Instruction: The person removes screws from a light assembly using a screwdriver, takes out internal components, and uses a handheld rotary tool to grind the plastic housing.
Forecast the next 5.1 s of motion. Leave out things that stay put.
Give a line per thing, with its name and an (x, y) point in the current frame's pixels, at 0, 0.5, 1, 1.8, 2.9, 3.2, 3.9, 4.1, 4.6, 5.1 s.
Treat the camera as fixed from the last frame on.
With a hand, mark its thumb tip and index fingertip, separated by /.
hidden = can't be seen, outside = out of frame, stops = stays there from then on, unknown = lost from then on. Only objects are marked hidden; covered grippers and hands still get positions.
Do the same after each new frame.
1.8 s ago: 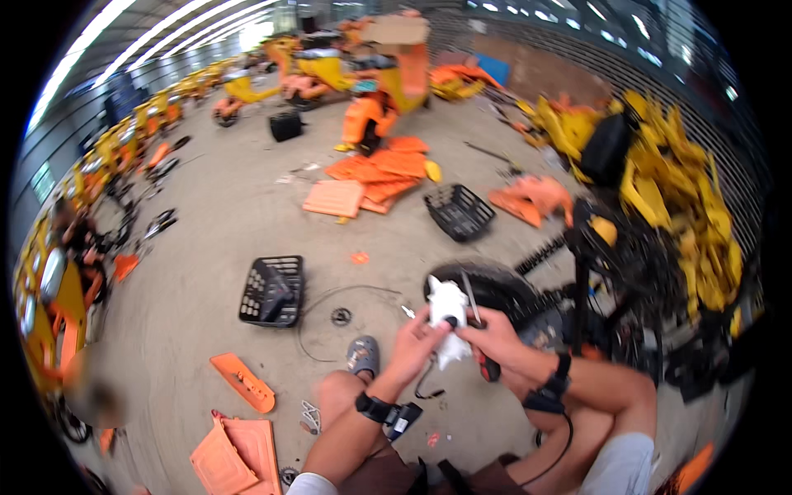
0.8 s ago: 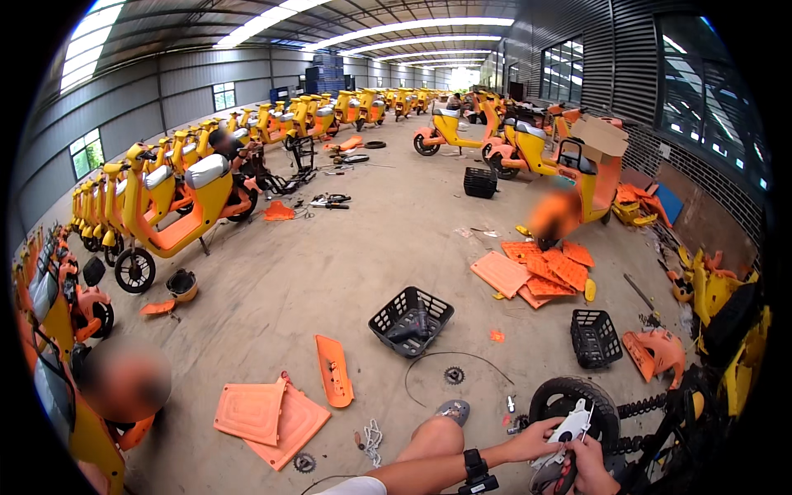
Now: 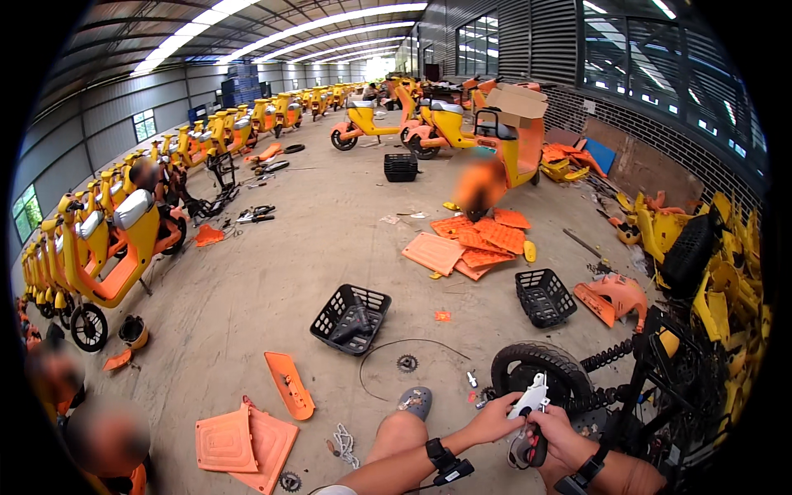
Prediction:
white light assembly with silver reflector: (530, 406) (522, 395) (521, 394) (515, 395) (502, 384) (497, 382) (495, 372) stops
black and red screwdriver: (540, 438) (535, 426) (546, 424) (536, 429) (532, 420) (533, 418) (547, 416) (548, 419) (546, 421) (537, 423)
left hand: (524, 419)/(529, 394) (515, 413)/(518, 387) (513, 410)/(517, 383) (507, 412)/(508, 387) (497, 399)/(505, 370) (491, 398)/(500, 368) (486, 388)/(494, 363) (487, 389)/(493, 368) stops
right hand: (530, 419)/(527, 419) (523, 405)/(519, 408) (530, 405)/(529, 399) (520, 413)/(519, 402) (532, 402)/(533, 388) (529, 403)/(527, 393) (546, 428)/(538, 403) (545, 428)/(538, 405) (542, 428)/(535, 406) (536, 432)/(531, 406)

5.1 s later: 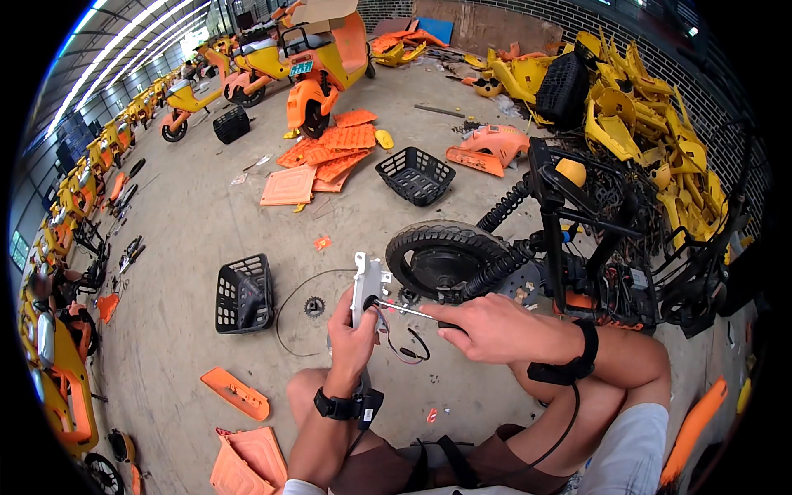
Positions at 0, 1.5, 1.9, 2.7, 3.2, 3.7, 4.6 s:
white light assembly with silver reflector: (366, 288) (361, 288) (355, 293) (357, 293) (349, 293) (355, 299) (347, 299)
black and red screwdriver: (443, 322) (440, 298) (442, 296) (433, 298) (431, 283) (445, 287) (407, 341)
left hand: (371, 308)/(366, 286) (379, 298)/(344, 269) (381, 299)/(340, 278) (361, 292)/(353, 282) (318, 290)/(356, 274) (323, 290)/(365, 279) (310, 289)/(355, 276)
right hand: (447, 333)/(425, 305) (436, 313)/(427, 295) (439, 313)/(432, 295) (446, 314)/(424, 284) (458, 298)/(441, 278) (486, 302)/(475, 264) (434, 374)/(416, 364)

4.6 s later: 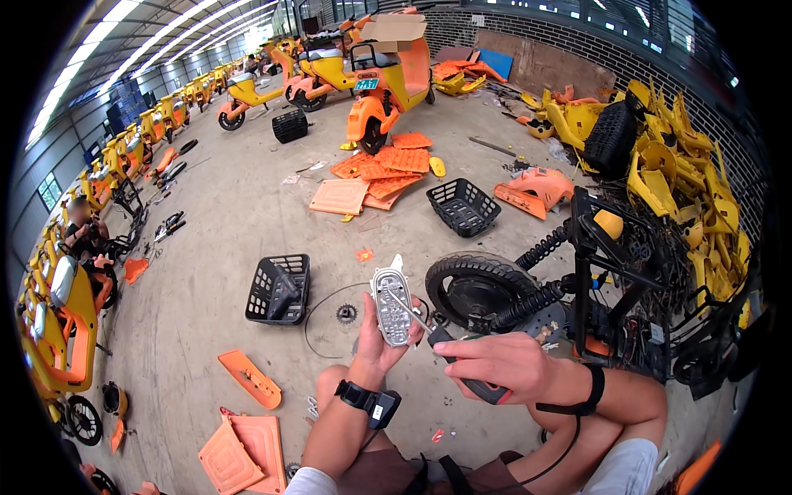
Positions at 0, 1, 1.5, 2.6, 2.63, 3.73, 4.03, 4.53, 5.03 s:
white light assembly with silver reflector: (392, 307) (391, 307) (391, 307) (392, 304) (390, 304) (403, 307) (403, 310) (408, 309) (393, 302)
black and red screwdriver: (447, 346) (447, 345) (450, 349) (454, 365) (452, 365) (458, 346) (456, 344) (468, 328) (460, 306)
left hand: (360, 292)/(403, 288) (361, 292)/(401, 286) (360, 293)/(401, 284) (360, 290)/(401, 284) (359, 290)/(400, 284) (371, 294)/(409, 286) (373, 295)/(409, 287) (381, 296)/(419, 293) (368, 291)/(399, 286)
right hand: (463, 381)/(452, 366) (458, 381)/(450, 362) (458, 384)/(453, 364) (458, 386)/(456, 366) (457, 385)/(455, 364) (461, 369)/(462, 350) (458, 365)/(461, 348) (467, 356)/(480, 318) (474, 324)/(477, 300)

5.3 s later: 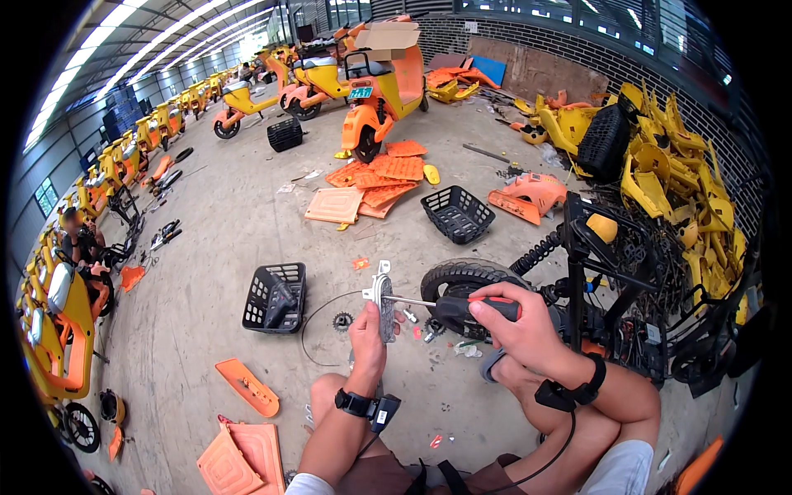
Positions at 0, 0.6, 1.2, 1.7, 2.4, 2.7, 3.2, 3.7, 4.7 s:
right hand: (473, 310)/(473, 302) (476, 312)/(477, 299) (471, 316)/(477, 301) (470, 316)/(475, 305) (468, 318)/(478, 293) (469, 314)/(474, 298) (477, 310)/(480, 291) (475, 310)/(479, 282) (473, 315)/(480, 273)

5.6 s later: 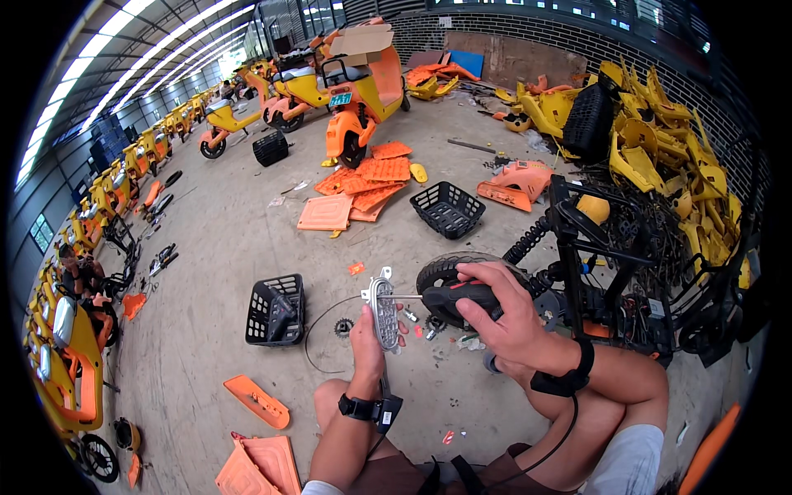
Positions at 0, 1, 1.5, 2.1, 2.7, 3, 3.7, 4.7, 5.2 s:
white light assembly with silver reflector: (385, 313) (387, 315) (387, 314) (374, 317) (387, 319) (397, 327) (400, 335) (382, 311) (390, 319)
black and red screwdriver: (443, 299) (446, 294) (442, 299) (429, 303) (443, 304) (451, 301) (456, 311) (446, 299) (451, 304)
left hand: (362, 305)/(388, 302) (367, 306)/(392, 305) (368, 306)/(393, 306) (350, 303)/(378, 303) (372, 304)/(395, 313) (382, 307)/(405, 317) (393, 311)/(410, 326) (372, 308)/(387, 307) (380, 306)/(397, 314)
right hand: (467, 309)/(464, 267) (465, 300)/(466, 270) (459, 302)/(457, 276) (443, 314)/(434, 282) (449, 306)/(446, 286) (456, 299)/(454, 286) (460, 319)/(458, 307) (463, 289)/(461, 289) (463, 311)/(461, 297)

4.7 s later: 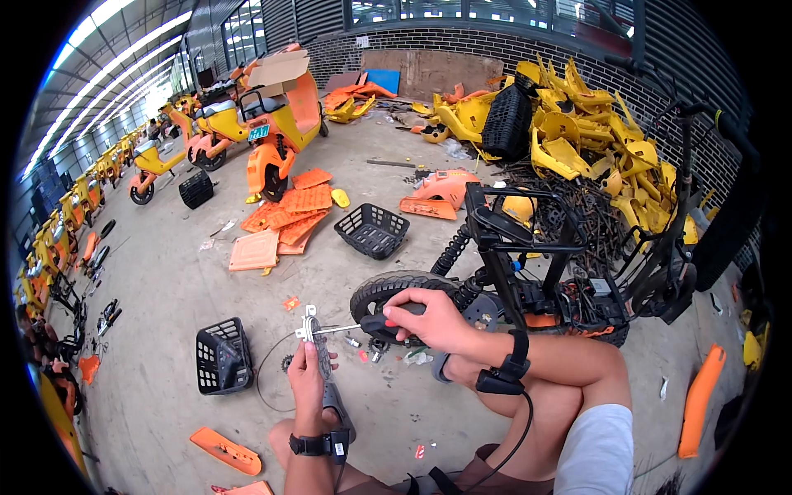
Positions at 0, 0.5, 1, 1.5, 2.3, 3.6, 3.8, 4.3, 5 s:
white light assembly with silver reflector: (317, 344) (326, 351) (327, 357) (331, 354) (321, 346) (308, 347) (305, 349) (305, 349) (310, 344)
black and red screwdriver: (372, 324) (377, 329) (375, 328) (381, 316) (374, 332) (367, 342) (363, 343) stops
left hand: (306, 343)/(321, 340) (314, 340)/(333, 345) (323, 345)/(333, 348) (309, 346)/(334, 341) (300, 342)/(318, 330) (294, 344)/(300, 331) (291, 344)/(298, 332) (289, 345)/(299, 335) (295, 343)/(304, 328)
right hand: (387, 312)/(386, 312) (390, 333)/(387, 320) (385, 326)/(383, 306) (385, 313)/(387, 280) (381, 323)/(386, 305) (379, 327)/(384, 326) (375, 328)/(380, 325) (374, 331)/(377, 321) (382, 346)/(372, 313)

